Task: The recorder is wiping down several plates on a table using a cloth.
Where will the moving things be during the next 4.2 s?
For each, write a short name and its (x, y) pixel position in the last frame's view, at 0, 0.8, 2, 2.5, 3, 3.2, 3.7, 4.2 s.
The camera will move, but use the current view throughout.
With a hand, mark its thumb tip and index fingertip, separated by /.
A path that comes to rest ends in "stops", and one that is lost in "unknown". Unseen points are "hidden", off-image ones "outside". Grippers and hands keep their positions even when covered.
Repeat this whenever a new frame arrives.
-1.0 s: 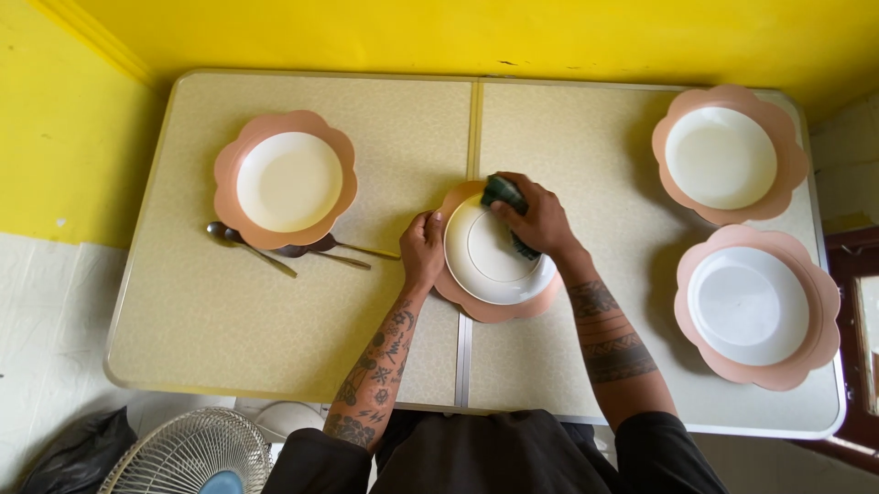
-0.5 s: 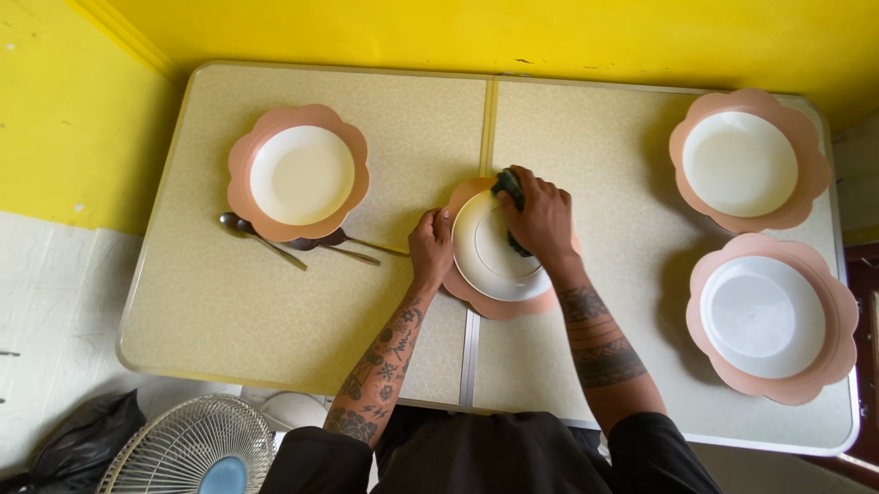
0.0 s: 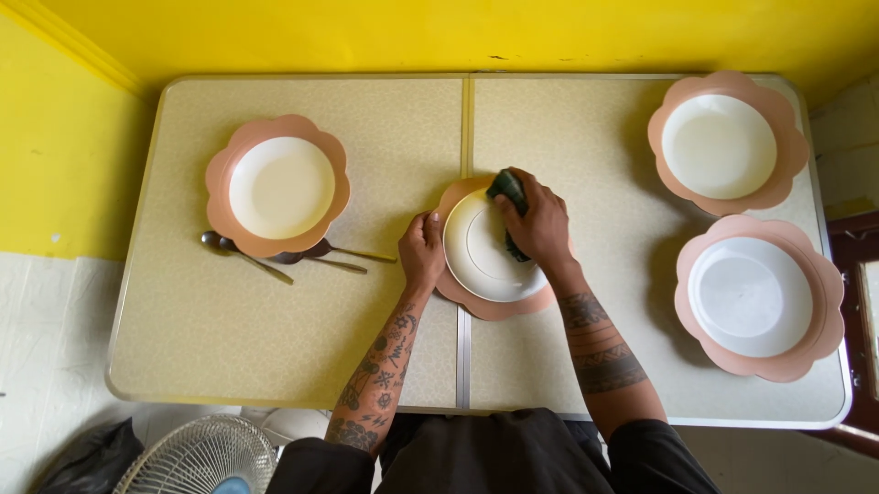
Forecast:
white plate with pink scalloped rim: (496, 247) (491, 252) (490, 246) (491, 249) (493, 246) (491, 245) (492, 247) (485, 233)
dark green cloth: (510, 203) (484, 210) (540, 209) (486, 211) (530, 201) (537, 200) (498, 204) (549, 193)
left hand: (436, 214)/(437, 213) (441, 191)/(438, 204) (454, 186)/(448, 194) (450, 185)/(448, 193) (452, 185)/(447, 195) (450, 184)/(445, 199) (451, 185)/(447, 194) (436, 185)/(432, 197)
right hand: (498, 199)/(511, 168) (473, 207)/(482, 176) (529, 205)/(539, 178) (476, 215)/(486, 176) (518, 199)/(533, 168) (526, 194)/(541, 166) (485, 207)/(498, 168) (538, 187)/(551, 163)

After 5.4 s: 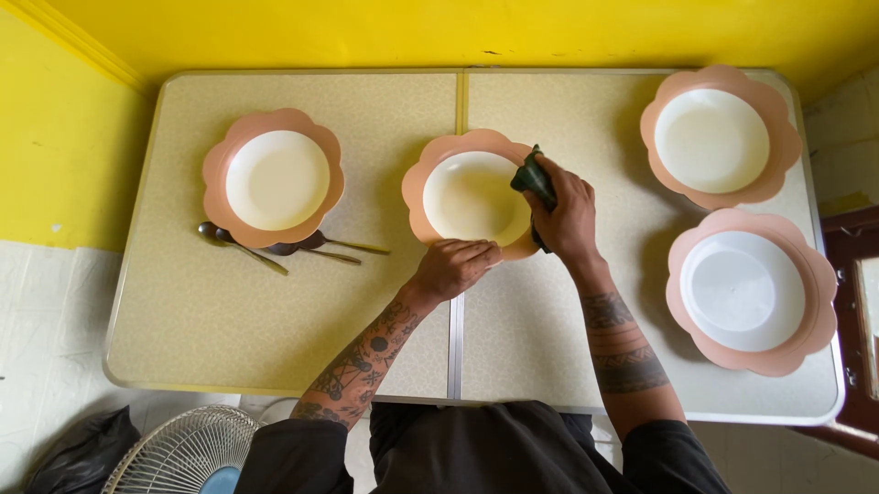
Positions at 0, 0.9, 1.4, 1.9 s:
white plate with pink scalloped rim: (475, 196) (477, 194) (498, 196) (429, 187)
dark green cloth: (534, 187) (532, 182) (582, 200) (505, 182)
left hand: (493, 256)/(496, 246) (485, 264)/(491, 254) (486, 276)/(498, 246) (289, 241)/(259, 210)
right hand: (529, 193)/(541, 157) (529, 192)/(529, 155) (563, 207)/(583, 189) (481, 190)/(493, 170)

